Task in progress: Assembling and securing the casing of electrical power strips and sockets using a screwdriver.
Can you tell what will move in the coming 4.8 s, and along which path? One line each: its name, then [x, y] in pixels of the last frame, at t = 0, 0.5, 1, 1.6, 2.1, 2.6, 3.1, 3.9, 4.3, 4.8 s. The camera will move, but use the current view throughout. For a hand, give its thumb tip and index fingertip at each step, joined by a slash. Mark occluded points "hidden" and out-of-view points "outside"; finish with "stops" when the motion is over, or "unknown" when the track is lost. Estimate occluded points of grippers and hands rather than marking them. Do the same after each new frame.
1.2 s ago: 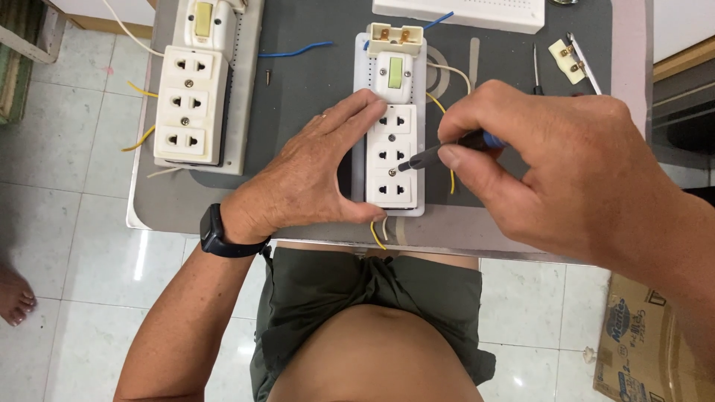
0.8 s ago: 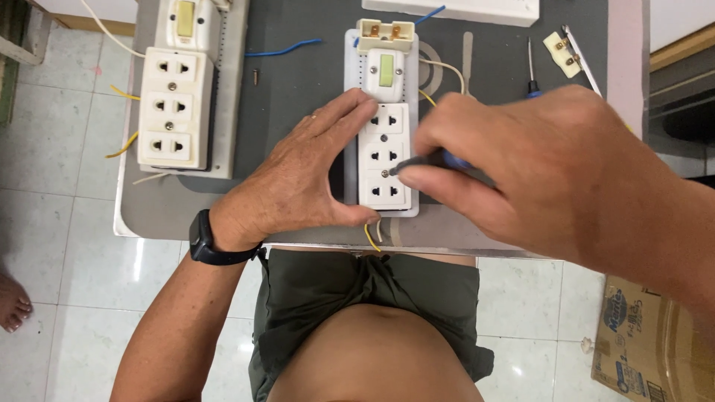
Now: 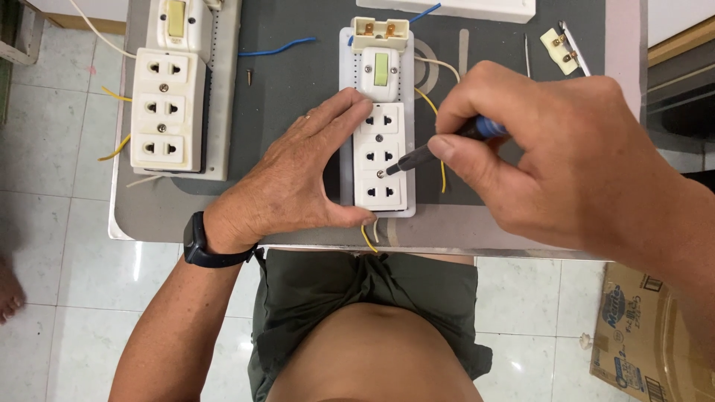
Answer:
black screwdriver with blue cap: [438, 146] [439, 149] [398, 198] [413, 147] [414, 152] [415, 158] [543, 164] outside [678, 168] outside
white socket board with green switch: [379, 123] [380, 124] [378, 125] [380, 123] [386, 121] [383, 119] [377, 105] [483, 143] stops
small cream fuse cover: [559, 51] [559, 51] [559, 51] [559, 51] [559, 51] [559, 51] [559, 51] [559, 51] [559, 51] [579, 57]
left hand: [365, 221]/[366, 102] [367, 223]/[369, 103] [367, 223]/[370, 106] [368, 222]/[365, 104] [373, 218]/[374, 99] [372, 215]/[375, 97] [383, 217]/[397, 121] [479, 232]/[526, 137] [583, 76]/[605, 51] [562, 59]/[574, 46]
right hand: [450, 143]/[454, 140] [442, 151]/[454, 144] [423, 241]/[421, 246] [373, 179]/[453, 122] unknown

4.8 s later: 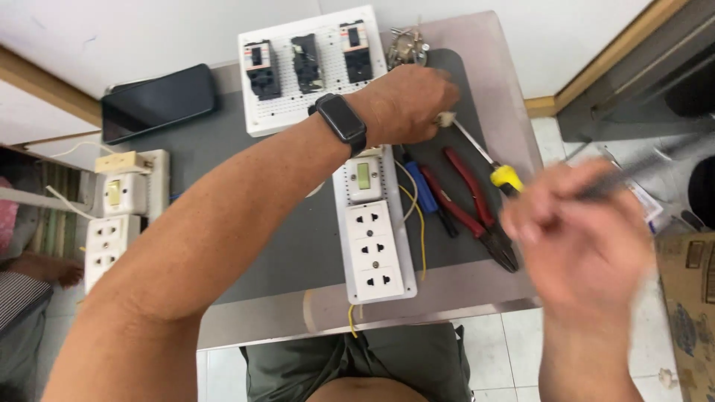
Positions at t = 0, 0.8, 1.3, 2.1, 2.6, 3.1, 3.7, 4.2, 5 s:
black screwdriver with blue cap: [637, 170] [401, 99] [395, 114] [395, 119] [391, 118] [388, 118] [381, 120] [473, 68] [447, 172]
cream socket board with yellow switch: [121, 223] [121, 223] [259, 220] [294, 226] stops
small cream fuse cover: [445, 118] [361, 132] [353, 142] [358, 144] [354, 142] [352, 142] [349, 144] [353, 143] [355, 143]
left hand: [432, 123]/[439, 109] [218, 183]/[192, 143] [282, 242]/[246, 195] [352, 154]/[347, 142] [346, 151]/[341, 143] [345, 152]/[344, 131] [339, 150]/[339, 143] [338, 157]/[340, 133] [280, 88]/[255, 15]
right hand: [565, 207]/[566, 191] [379, 132]/[379, 126] [371, 137]/[373, 132] [372, 137]/[368, 134] [370, 136]/[366, 135] [365, 136]/[363, 134] [364, 136]/[359, 140] [462, 98]/[479, 54] [349, 51]/[345, 15]

